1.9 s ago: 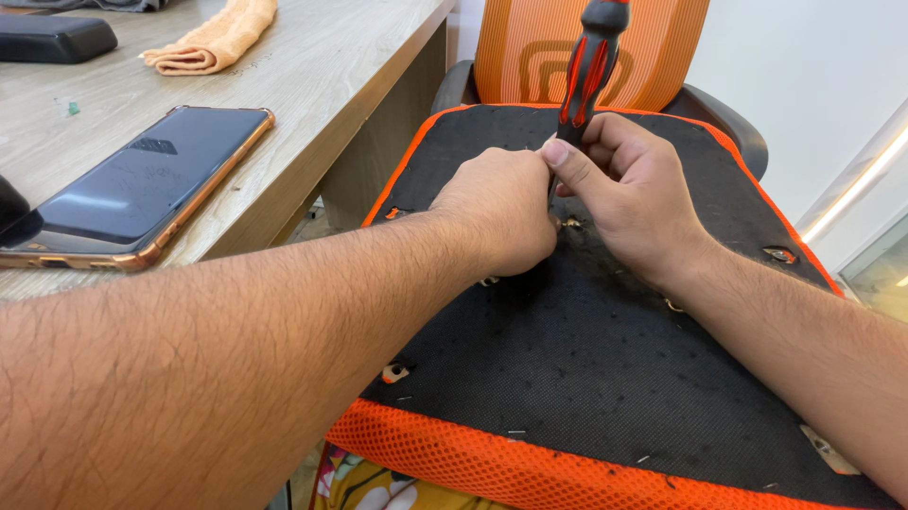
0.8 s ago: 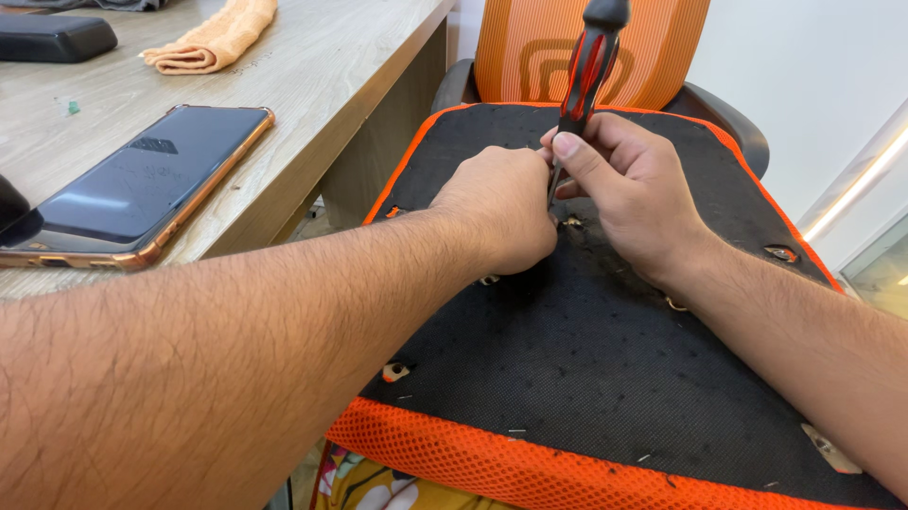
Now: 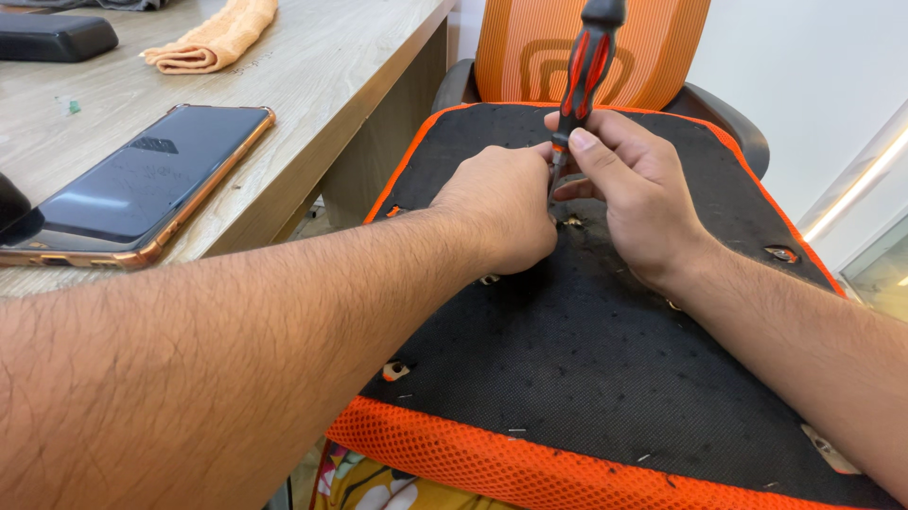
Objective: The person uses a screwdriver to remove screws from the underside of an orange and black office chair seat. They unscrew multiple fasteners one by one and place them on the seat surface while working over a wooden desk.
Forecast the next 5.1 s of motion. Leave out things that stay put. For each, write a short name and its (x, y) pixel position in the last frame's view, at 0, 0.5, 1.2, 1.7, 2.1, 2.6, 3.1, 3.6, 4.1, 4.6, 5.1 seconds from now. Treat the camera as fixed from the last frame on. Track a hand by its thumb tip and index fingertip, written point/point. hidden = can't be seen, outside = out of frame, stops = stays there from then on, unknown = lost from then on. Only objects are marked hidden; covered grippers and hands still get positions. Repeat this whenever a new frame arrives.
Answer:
left hand: (536, 226)/(549, 179) (530, 226)/(534, 199) (532, 228)/(537, 196) (528, 224)/(537, 197) (529, 229)/(528, 214) (527, 227)/(535, 204) (525, 228)/(529, 210) (528, 226)/(531, 208) (528, 225)/(538, 192) (529, 224)/(536, 192) (527, 227)/(527, 209)
right hand: (581, 134)/(550, 127) (558, 143)/(550, 137) (577, 138)/(552, 127) (562, 142)/(552, 139) (580, 137)/(546, 132) (556, 143)/(552, 141) (579, 137)/(545, 132) (582, 137)/(550, 129) (559, 144)/(554, 138) (562, 139)/(548, 137) (562, 137)/(545, 141)

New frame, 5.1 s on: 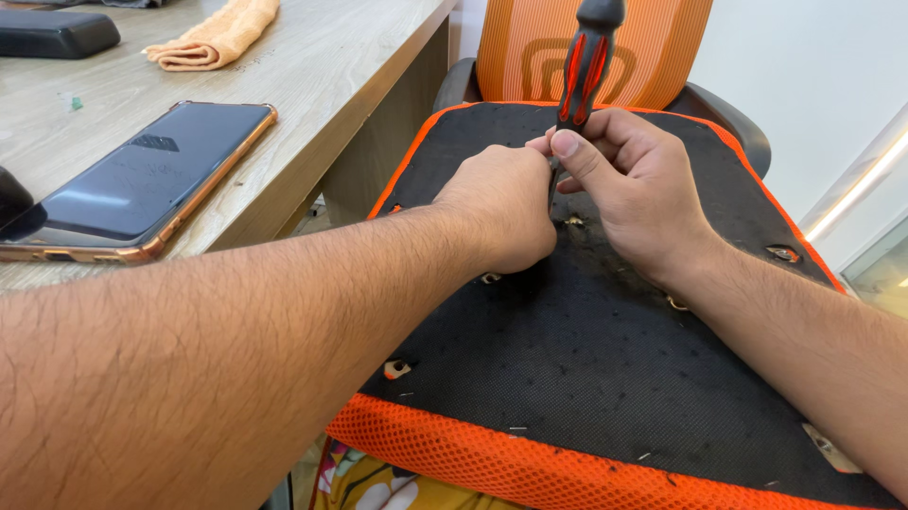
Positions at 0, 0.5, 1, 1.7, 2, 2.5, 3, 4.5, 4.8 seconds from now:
red and black screwdriver: (579, 98) (588, 100) (606, 102) (586, 100) (587, 102) (582, 100) (577, 98) (595, 104) (588, 105)
left hand: (529, 226)/(529, 209) (561, 212)/(545, 196) (561, 211)/(557, 205) (552, 210)/(542, 195) (546, 215)/(541, 205) (544, 210)/(540, 207) (551, 210)/(537, 196) (550, 214)/(534, 206) (542, 212)/(532, 206)
right hand: (565, 136)/(547, 140) (563, 142)/(561, 141) (582, 126)/(569, 126) (570, 137)/(561, 127) (570, 138)/(555, 129) (561, 143)/(562, 138) (574, 139)/(556, 127) (566, 138)/(557, 137) (566, 136)/(555, 136)

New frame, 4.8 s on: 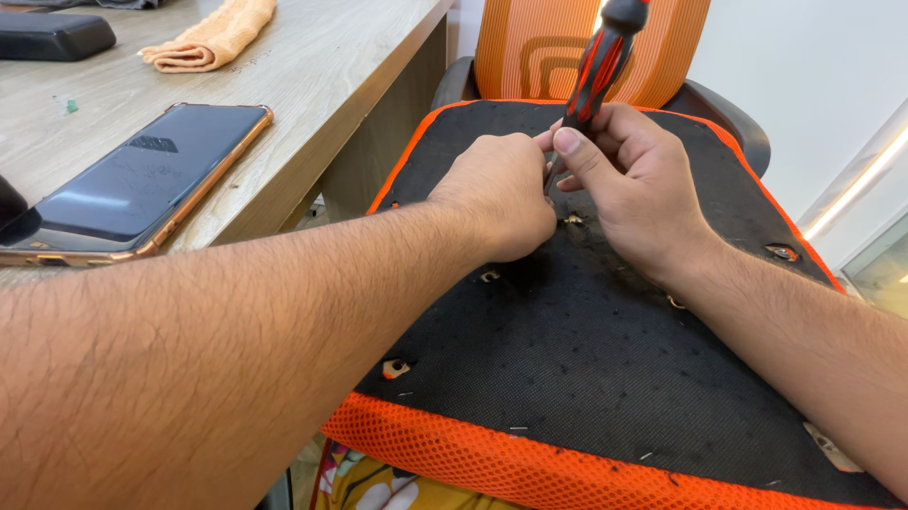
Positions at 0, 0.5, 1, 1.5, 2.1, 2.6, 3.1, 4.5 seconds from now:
red and black screwdriver: (586, 102) (584, 101) (587, 103) (583, 103) (583, 105) (614, 100) (649, 121) (698, 101)
left hand: (540, 210)/(530, 204) (546, 212)/(524, 199) (538, 211)/(524, 199) (542, 209)/(536, 179) (528, 211)/(530, 192) (529, 235)/(514, 219) (595, 290)/(540, 264) (637, 332)/(578, 244)
right hand: (564, 134)/(553, 133) (566, 133)/(546, 132) (560, 138)/(551, 139) (568, 138)/(542, 127) (565, 142)/(548, 134) (586, 120)/(598, 106) (653, 84)/(630, 99) (718, 64)/(714, 78)

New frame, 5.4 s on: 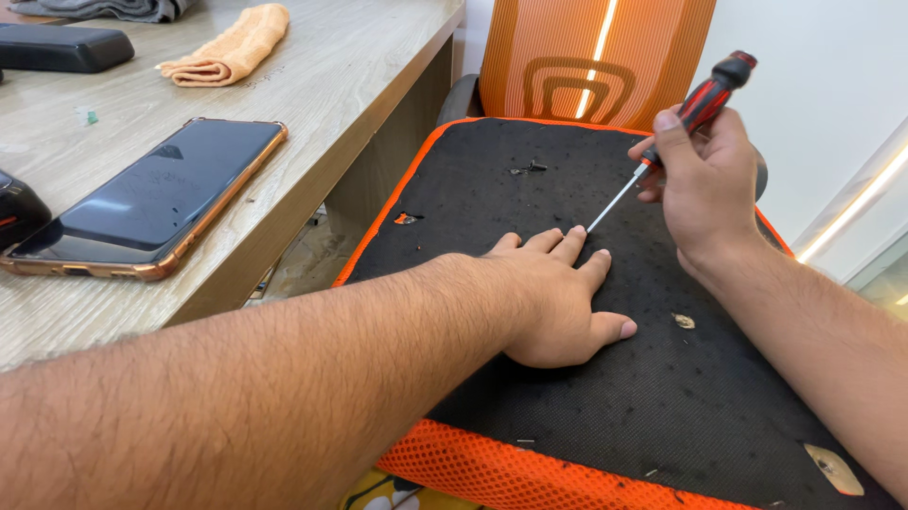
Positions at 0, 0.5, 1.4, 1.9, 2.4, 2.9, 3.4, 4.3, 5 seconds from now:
red and black screwdriver: (678, 132) (644, 122) (635, 118) (637, 118) (639, 119) (626, 112) (633, 116) (636, 117) (643, 121)
right hand: (667, 114)/(667, 123) (627, 133)/(598, 139) (616, 132)/(602, 142) (609, 135)/(610, 136) (631, 129)/(609, 132) (614, 134)/(597, 138) (611, 138)/(604, 142) (630, 132)/(608, 129) (631, 135)/(610, 128)

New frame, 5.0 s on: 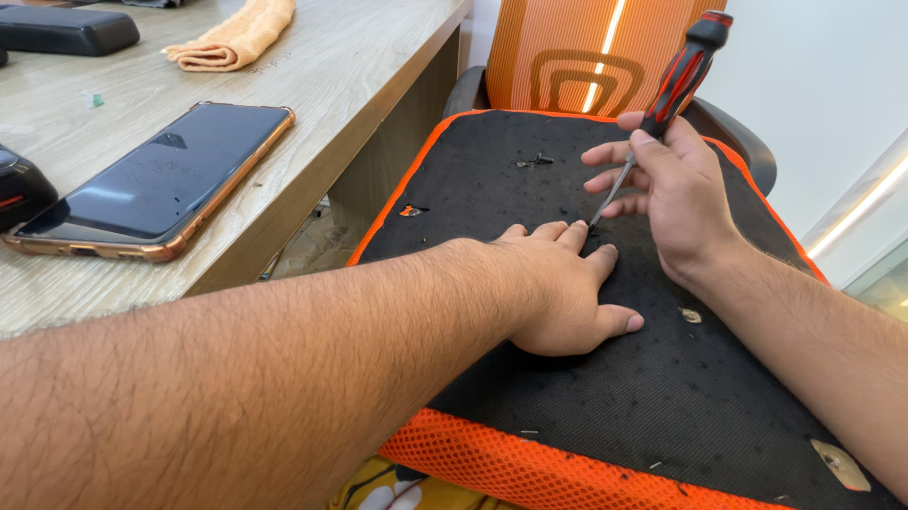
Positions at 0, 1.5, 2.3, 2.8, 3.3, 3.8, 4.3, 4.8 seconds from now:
red and black screwdriver: (657, 116) (637, 109) (645, 107) (654, 114) (653, 112) (648, 111) (652, 111) (635, 107)
right hand: (645, 130)/(622, 123) (630, 130)/(608, 132) (627, 128)/(611, 133) (626, 132)/(621, 133) (643, 125)/(614, 128) (624, 132)/(609, 146) (635, 127)/(606, 144) (631, 131)/(600, 143)

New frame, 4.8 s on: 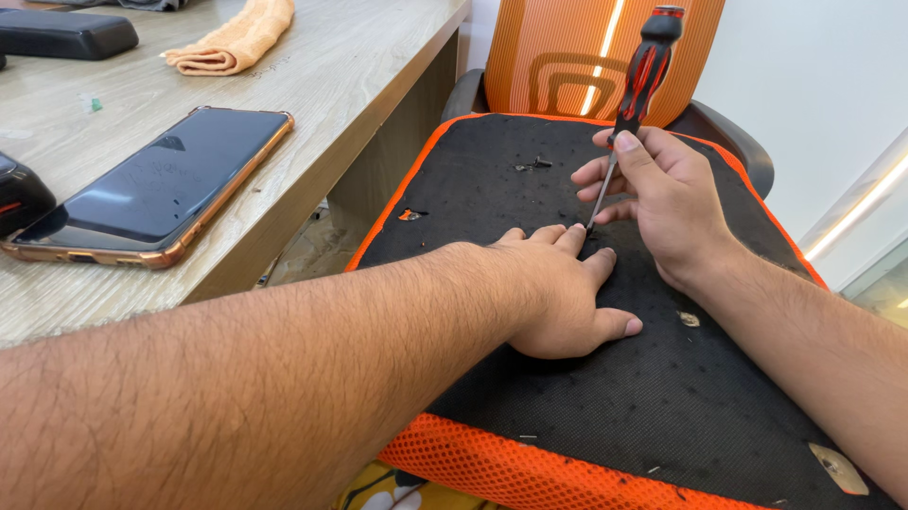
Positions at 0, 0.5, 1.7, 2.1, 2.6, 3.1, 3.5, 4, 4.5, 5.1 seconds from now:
red and black screwdriver: (631, 111) (637, 112) (649, 117) (639, 115) (646, 118) (655, 121) (661, 126) (641, 122) (670, 131) (654, 127)
right hand: (628, 134)/(597, 146) (618, 137)/(609, 143) (646, 129)/(616, 129) (635, 130)/(609, 135) (620, 135)/(619, 138) (635, 136)/(616, 136) (636, 138)/(616, 138) (639, 138)/(614, 145) (667, 126)/(654, 107) (634, 129)/(618, 135)

